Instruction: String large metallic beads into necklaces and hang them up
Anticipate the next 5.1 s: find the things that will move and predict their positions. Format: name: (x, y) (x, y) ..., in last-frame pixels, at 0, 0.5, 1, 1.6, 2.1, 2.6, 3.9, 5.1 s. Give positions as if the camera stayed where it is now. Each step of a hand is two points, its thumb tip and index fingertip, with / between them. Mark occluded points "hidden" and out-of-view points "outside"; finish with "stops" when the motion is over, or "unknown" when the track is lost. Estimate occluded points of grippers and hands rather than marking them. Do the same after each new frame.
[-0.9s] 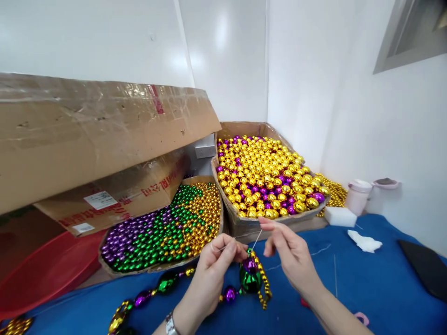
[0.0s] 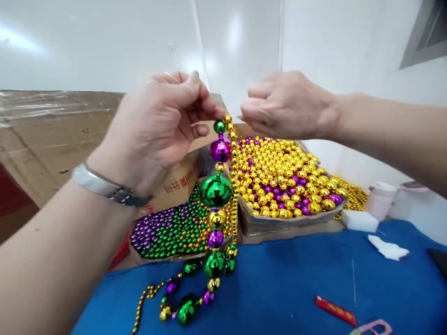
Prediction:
green, purple and gold bead necklace: (216, 219) (253, 269) (263, 272) (260, 267) (259, 267) (270, 269) (256, 278) (246, 284)
left hand: (175, 95)/(216, 108) (230, 185)/(228, 200) (250, 213)/(251, 224) (245, 218)/(246, 221) (247, 219)/(247, 224) (264, 233)/(262, 245) (245, 242)/(247, 249) (247, 243)/(242, 257)

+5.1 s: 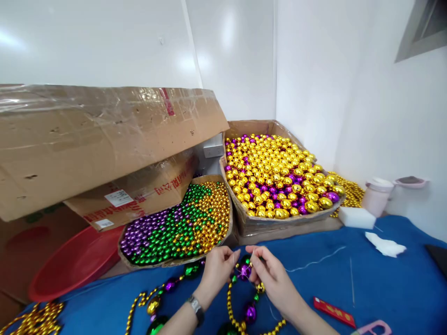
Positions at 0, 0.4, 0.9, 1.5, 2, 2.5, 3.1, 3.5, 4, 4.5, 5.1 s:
green, purple and gold bead necklace: (239, 293) (218, 296) (217, 298) (217, 303) (214, 305) (220, 305) (233, 302) (234, 296) (231, 298) (230, 297) (226, 300)
left hand: (241, 247)/(236, 263) (223, 252)/(220, 266) (221, 253)/(221, 267) (222, 264)/(225, 267) (214, 279)/(221, 276) (193, 276)/(196, 287) (206, 274)/(205, 292) (216, 267)/(226, 272) (227, 271)/(233, 281) (228, 275)/(233, 286) (226, 277)/(229, 288)
right hand: (253, 257)/(249, 259) (235, 263)/(233, 270) (228, 267)/(228, 276) (230, 273)/(232, 285) (241, 272)/(243, 281) (278, 258)/(274, 268) (276, 249)/(284, 266) (269, 254)/(271, 268) (230, 246)/(224, 238) (246, 242)/(241, 242) (231, 273)/(221, 263)

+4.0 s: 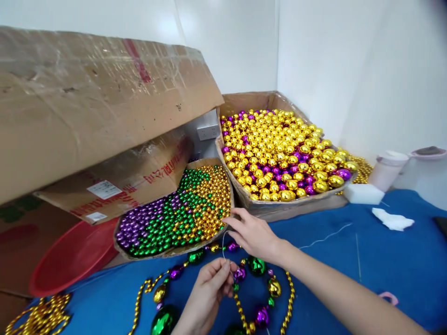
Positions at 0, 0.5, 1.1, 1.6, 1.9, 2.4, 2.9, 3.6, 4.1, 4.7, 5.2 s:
green, purple and gold bead necklace: (237, 288) (236, 287) (231, 289) (228, 296) (230, 296) (230, 298) (232, 292) (227, 295) (226, 297) stops
left hand: (231, 261)/(237, 270) (232, 264)/(238, 274) (230, 266)/(234, 276) (228, 263)/(232, 278) (228, 265)/(235, 277) (227, 264)/(234, 277) (231, 268)/(231, 270) (225, 273)/(229, 273) (224, 275)/(226, 273) (221, 276)/(223, 275) (220, 276)/(223, 274)
right hand: (233, 234)/(225, 226) (249, 228)/(244, 228) (236, 261)/(223, 252) (231, 263)/(224, 257) (235, 258)/(231, 255) (237, 263)/(237, 272) (241, 285)/(241, 294) (232, 279)/(228, 280) (228, 285)/(223, 290) (227, 284)/(226, 290) (226, 288)/(222, 296)

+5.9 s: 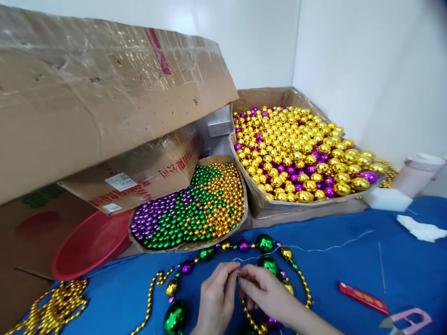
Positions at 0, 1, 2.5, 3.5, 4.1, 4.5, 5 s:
green, purple and gold bead necklace: (241, 296) (250, 285) (303, 285) (297, 275) (294, 287) (291, 281) (292, 285)
pink thread snips: (406, 322) (406, 322) hidden (412, 311) (381, 304) (333, 307) (345, 290)
left hand: (237, 275)/(242, 268) (233, 270)/(231, 286) (296, 266)/(291, 235) (301, 272)/(301, 258) (315, 296)/(313, 263) (310, 290)/(307, 258) (313, 303)/(308, 262)
right hand: (239, 279)/(236, 282) (285, 254)/(287, 262) (330, 211)/(324, 222) (410, 310)/(399, 307) (366, 289)/(350, 293) (331, 286)/(329, 299) (336, 286)/(328, 298)

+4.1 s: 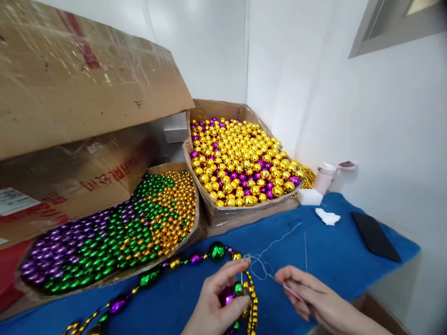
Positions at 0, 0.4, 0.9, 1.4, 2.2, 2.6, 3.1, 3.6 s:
green, purple and gold bead necklace: (230, 296) (228, 290) (229, 294) (233, 295) (228, 289) (230, 292) (225, 302) (225, 310)
pink thread snips: (288, 289) (254, 306) (264, 287) (257, 290) (293, 252) (302, 258) stops
red lighter: (292, 280) (292, 280) (292, 280) (292, 280) (292, 280) (287, 277) (252, 283) (239, 287)
white thread offcut: hidden hidden hidden hidden (253, 258) (256, 261) (241, 264) hidden
left hand: (248, 298)/(249, 266) (243, 294)/(245, 263) (245, 306)/(245, 266) (249, 314)/(251, 269) (236, 288)/(236, 249) (236, 292)/(239, 253) (241, 315)/(243, 264) (240, 322)/(240, 261)
right hand: (288, 278)/(279, 285) (263, 284)/(262, 297) (266, 282)/(263, 296) (260, 283)/(264, 302) (292, 252)/(289, 247) (290, 284)/(282, 271) (254, 295)/(252, 286) (240, 288)/(249, 278)

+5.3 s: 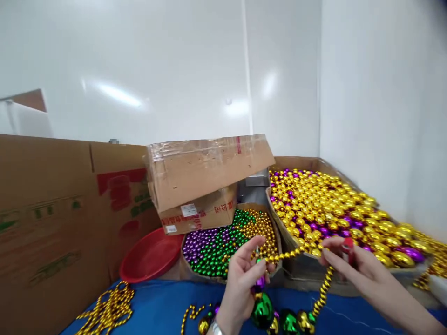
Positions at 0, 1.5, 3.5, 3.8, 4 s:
red lighter: (347, 249) hidden outside outside outside
white thread offcut: hidden hidden (299, 312) outside outside

